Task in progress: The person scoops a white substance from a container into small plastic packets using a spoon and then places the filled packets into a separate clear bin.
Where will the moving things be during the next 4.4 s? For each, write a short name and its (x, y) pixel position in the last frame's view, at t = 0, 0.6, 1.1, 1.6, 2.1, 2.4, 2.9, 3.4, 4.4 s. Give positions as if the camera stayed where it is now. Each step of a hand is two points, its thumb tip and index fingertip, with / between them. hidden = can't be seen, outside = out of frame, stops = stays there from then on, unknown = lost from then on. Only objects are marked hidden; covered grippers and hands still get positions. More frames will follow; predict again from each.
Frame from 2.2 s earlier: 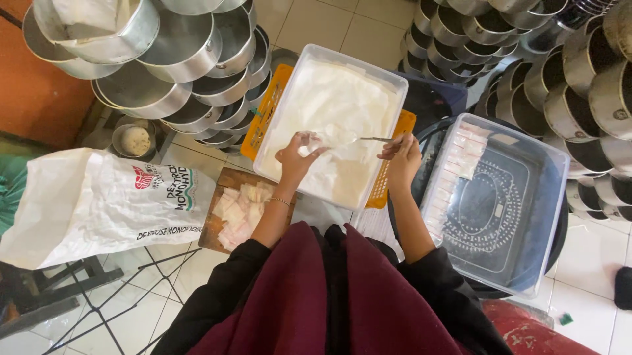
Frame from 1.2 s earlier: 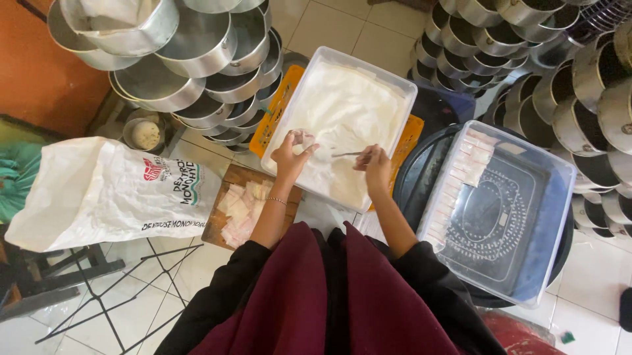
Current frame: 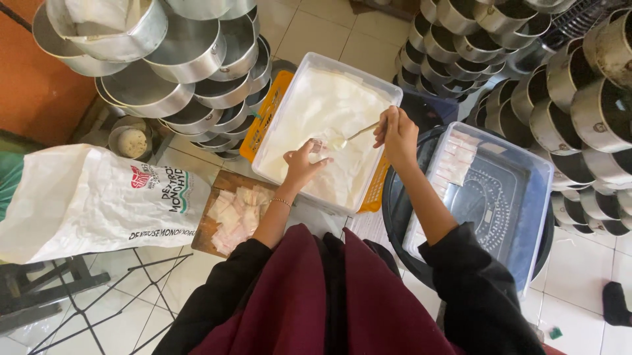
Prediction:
metal spoon: (359, 132) (337, 132) (334, 134) (363, 173) (347, 177) stops
small clear plastic packet: (321, 149) (322, 152) (320, 152) (322, 149) (336, 153) (335, 151) (333, 149) (340, 153) (344, 154)
left hand: (332, 161)/(322, 144) (334, 164)/(325, 145) (332, 162)/(322, 146) (336, 158)/(326, 142) (344, 161)/(339, 143) (341, 160)/(336, 146) (331, 147)/(328, 144) (340, 151)/(335, 145) (342, 147)/(345, 150)
right hand: (393, 107)/(381, 122) (335, 105)/(341, 121) (332, 120)/(338, 126) (383, 178)/(378, 181) (343, 161)/(350, 159) (347, 155)/(352, 155) (347, 152)/(350, 152) (353, 149)/(351, 150) (360, 151)/(355, 151)

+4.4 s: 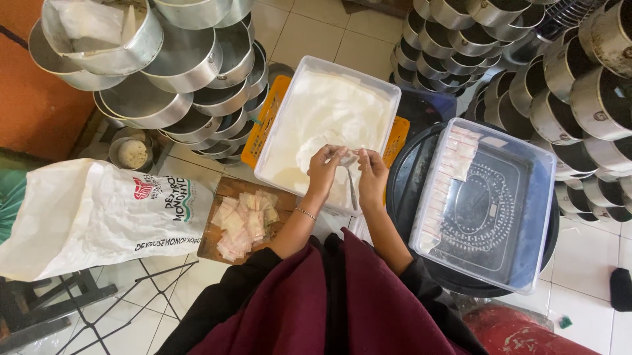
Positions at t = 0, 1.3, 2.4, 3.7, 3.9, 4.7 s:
small clear plastic packet: (347, 156) (380, 161) (459, 188) (466, 170) (464, 166) (471, 167)
left hand: (344, 149)/(347, 152) (372, 153)/(373, 155) (446, 185)/(445, 183) (451, 194)/(455, 171) (451, 192)/(453, 171) (344, 142)/(340, 126)
right hand: (362, 152)/(357, 152) (386, 159)/(383, 161) (466, 186)/(460, 187) (458, 160)/(467, 161) (461, 158)/(470, 160) (437, 127)/(426, 128)

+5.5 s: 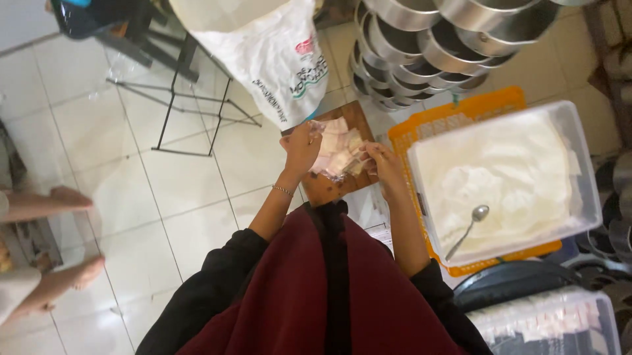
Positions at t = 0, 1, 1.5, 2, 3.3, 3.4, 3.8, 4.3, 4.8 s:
small clear plastic packet: hidden hidden hidden (330, 137) (376, 120) (398, 135) (459, 175) (500, 212) (503, 215)
left hand: (319, 137)/(322, 130) (328, 141)/(322, 131) (326, 136)/(324, 130) (322, 136)/(321, 132) (361, 120)/(365, 116) (388, 125)/(388, 128) (451, 166)/(452, 161) (493, 207)/(491, 201) (500, 216)/(499, 210)
right hand: (370, 147)/(362, 149) (335, 131)/(345, 131) (337, 132)/(342, 138) (336, 126)/(337, 133) (386, 128)/(389, 122) (408, 143)/(413, 142) (481, 190)/(487, 176) (508, 226)/(519, 218) (507, 226)/(518, 223)

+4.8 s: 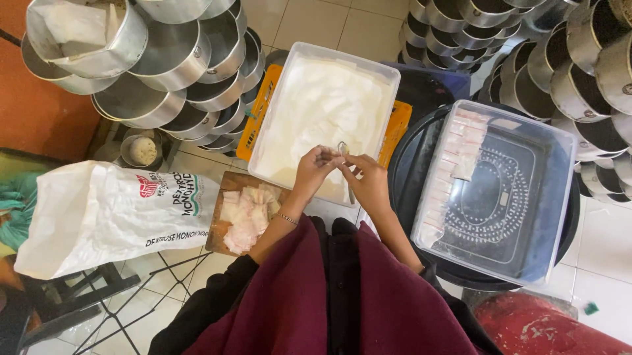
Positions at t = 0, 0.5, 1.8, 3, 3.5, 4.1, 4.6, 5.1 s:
metal spoon: (349, 177) (349, 177) (349, 177) (349, 177) (344, 166) (341, 163) (329, 143) (324, 157)
small clear plastic packet: (337, 160) (335, 158) (334, 165) (330, 165) (313, 166) (283, 165) (266, 169) (265, 169)
left hand: (340, 160)/(337, 156) (339, 161)/(335, 156) (337, 177)/(340, 153) (338, 179)/(332, 159) (326, 173)/(321, 157) (295, 169)/(286, 154) (279, 171)/(268, 158) (277, 171)/(268, 157)
right hand: (342, 166)/(345, 155) (344, 165)/(344, 157) (342, 164)/(348, 165) (342, 162)/(344, 163) (343, 180)/(354, 180) (351, 177)/(358, 178) (335, 144)/(332, 138) (348, 144)/(336, 153)

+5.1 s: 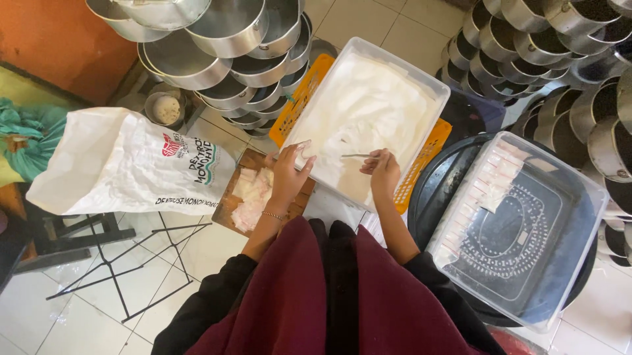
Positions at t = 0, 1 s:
metal spoon: (357, 156) (394, 143)
small clear plastic packet: (303, 155) (339, 148)
left hand: (314, 159)/(309, 144) (347, 158)/(343, 139)
right hand: (386, 149)/(372, 155) (444, 132)/(425, 141)

